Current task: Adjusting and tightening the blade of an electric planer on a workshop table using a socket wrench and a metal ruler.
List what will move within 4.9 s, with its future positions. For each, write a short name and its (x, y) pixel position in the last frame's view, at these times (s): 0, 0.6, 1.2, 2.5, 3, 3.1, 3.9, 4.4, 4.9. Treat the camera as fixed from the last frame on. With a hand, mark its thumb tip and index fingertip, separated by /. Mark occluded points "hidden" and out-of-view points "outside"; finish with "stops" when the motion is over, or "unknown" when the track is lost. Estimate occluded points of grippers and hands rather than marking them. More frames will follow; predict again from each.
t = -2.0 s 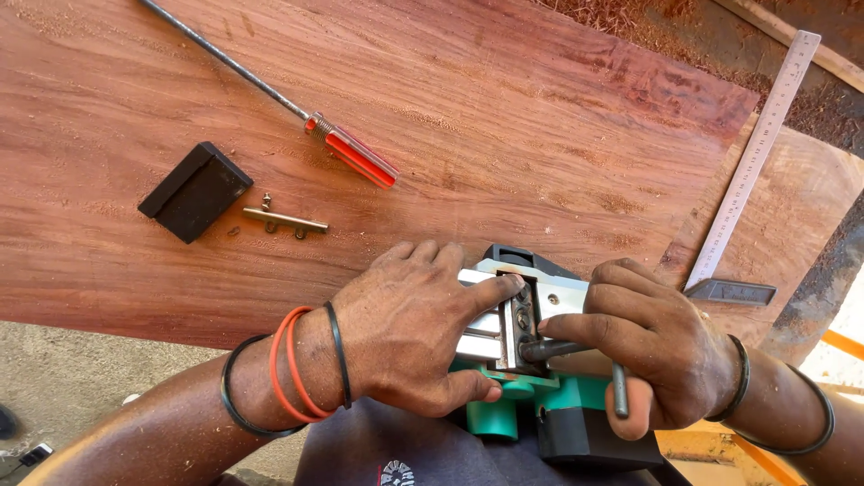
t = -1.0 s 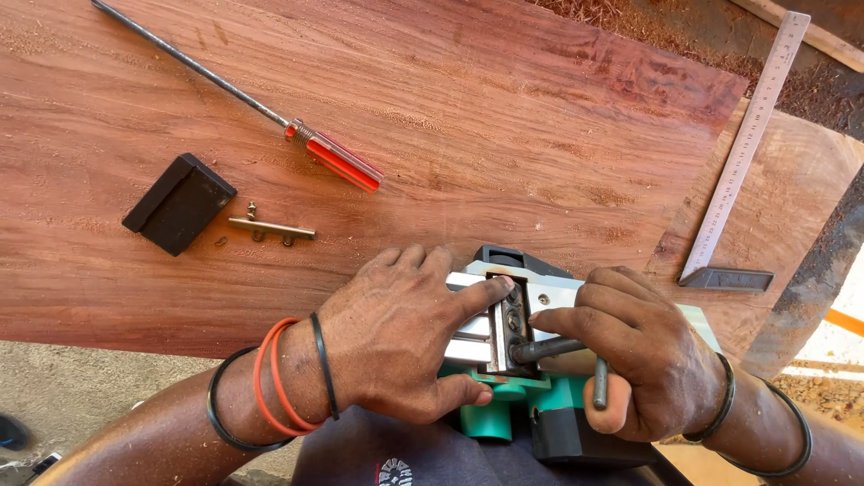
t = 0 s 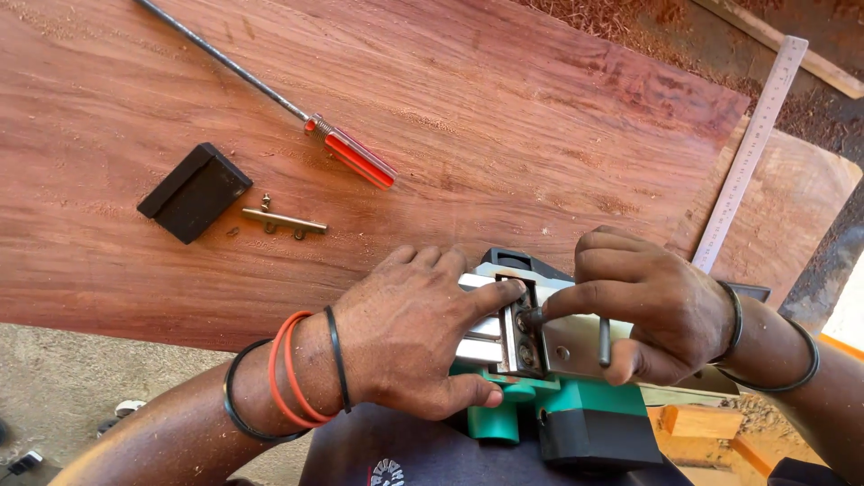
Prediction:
right hand: (617, 376)/(555, 316) (604, 326)/(549, 311) (584, 299)/(555, 240) (619, 314)/(577, 308) (593, 342)/(558, 298) (607, 342)/(555, 300) (600, 293)/(577, 289) (601, 353)/(562, 320) (608, 333)/(560, 322)

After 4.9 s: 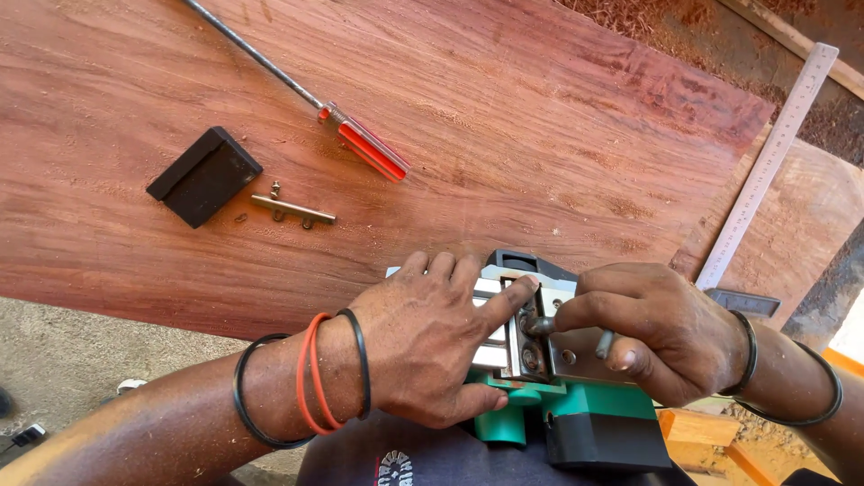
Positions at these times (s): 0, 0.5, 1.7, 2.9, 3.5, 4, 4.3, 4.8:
metal T-handle socket wrench: (578, 321) (560, 316) (580, 324) (572, 319) (572, 317) (573, 314) (582, 295) (573, 291)
right hand: (614, 345)/(564, 330) (575, 305)/(548, 306) (624, 378)/(556, 330) (594, 344)/(550, 323) (592, 350)/(548, 318) (612, 355)/(553, 318) (620, 351)/(558, 300) (615, 353)/(548, 298)

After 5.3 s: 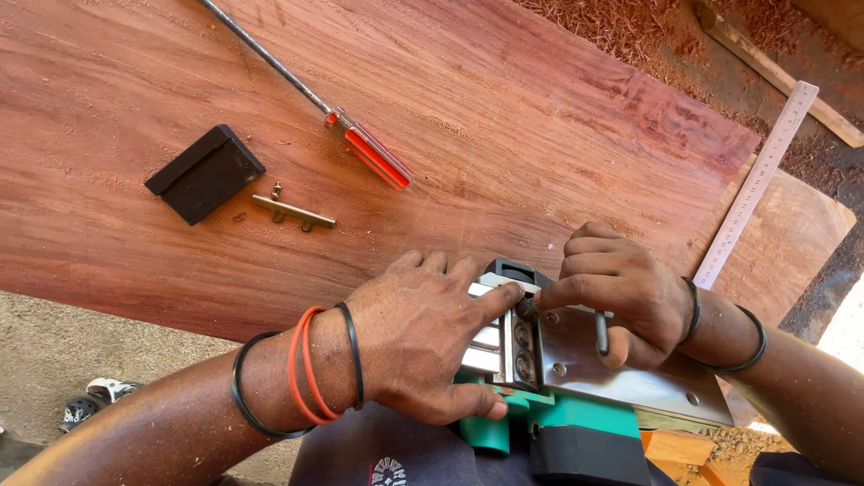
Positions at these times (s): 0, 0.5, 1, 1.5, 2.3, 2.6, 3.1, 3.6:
metal T-handle socket wrench: (575, 305) (573, 304) (573, 304) (584, 320) (566, 333) (574, 337) (576, 339) (590, 374)
left hand: (500, 419)/(516, 288) (498, 413)/(511, 288) (499, 413)/(511, 286) (498, 421)/(519, 296) (500, 419)/(514, 305) (499, 418)/(518, 301) stops
right hand: (611, 359)/(546, 307) (572, 333)/(546, 307) (592, 340)/(543, 303) (649, 392)/(562, 323) (592, 362)/(545, 330) (599, 363)/(547, 334) (575, 369)/(550, 330) (645, 441)/(558, 370)

